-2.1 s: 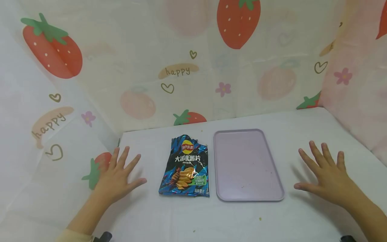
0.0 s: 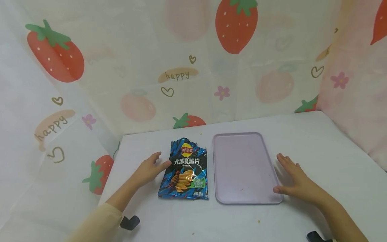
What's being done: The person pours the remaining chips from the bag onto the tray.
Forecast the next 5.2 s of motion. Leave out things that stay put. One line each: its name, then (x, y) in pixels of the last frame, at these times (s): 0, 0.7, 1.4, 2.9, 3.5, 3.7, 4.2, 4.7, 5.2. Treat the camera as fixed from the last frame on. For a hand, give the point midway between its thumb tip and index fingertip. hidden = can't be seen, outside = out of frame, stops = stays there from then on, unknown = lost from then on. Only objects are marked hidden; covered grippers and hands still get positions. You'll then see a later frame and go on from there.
blue Lay's chip bag: (184, 170) (184, 170) (185, 170) (185, 153) (185, 155) (182, 157) (190, 139) (205, 125) (215, 124)
left hand: (165, 155) (172, 155) (169, 160) (166, 154) (174, 158) (176, 160) (174, 145) (187, 129) (194, 121)
right hand: (267, 168) (267, 179) stops

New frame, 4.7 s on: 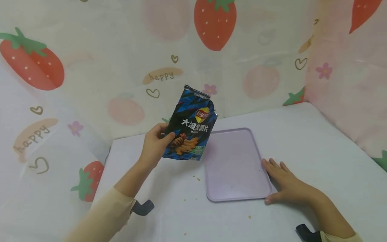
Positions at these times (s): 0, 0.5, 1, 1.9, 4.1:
blue Lay's chip bag: (190, 125) (198, 123) (204, 123) (214, 141) hidden
left hand: (174, 130) (179, 121) (186, 122) (192, 134) unknown

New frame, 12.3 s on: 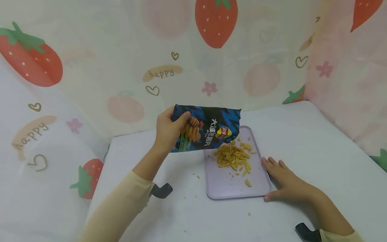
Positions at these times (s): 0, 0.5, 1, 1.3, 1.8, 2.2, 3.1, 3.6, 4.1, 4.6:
blue Lay's chip bag: (212, 137) (212, 139) (203, 131) (199, 132) (191, 130) (179, 130) (163, 141) (166, 150) (164, 150) (165, 153)

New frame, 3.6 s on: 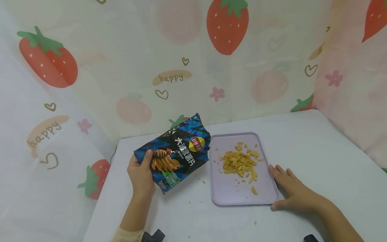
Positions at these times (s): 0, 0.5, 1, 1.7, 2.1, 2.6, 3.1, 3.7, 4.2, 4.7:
blue Lay's chip bag: (174, 153) (171, 153) (172, 156) (175, 159) (174, 162) (179, 166) (177, 164) (180, 164) stops
left hand: (151, 146) (150, 146) (149, 150) (152, 156) (152, 162) (156, 166) (158, 169) (162, 173) (162, 178) unknown

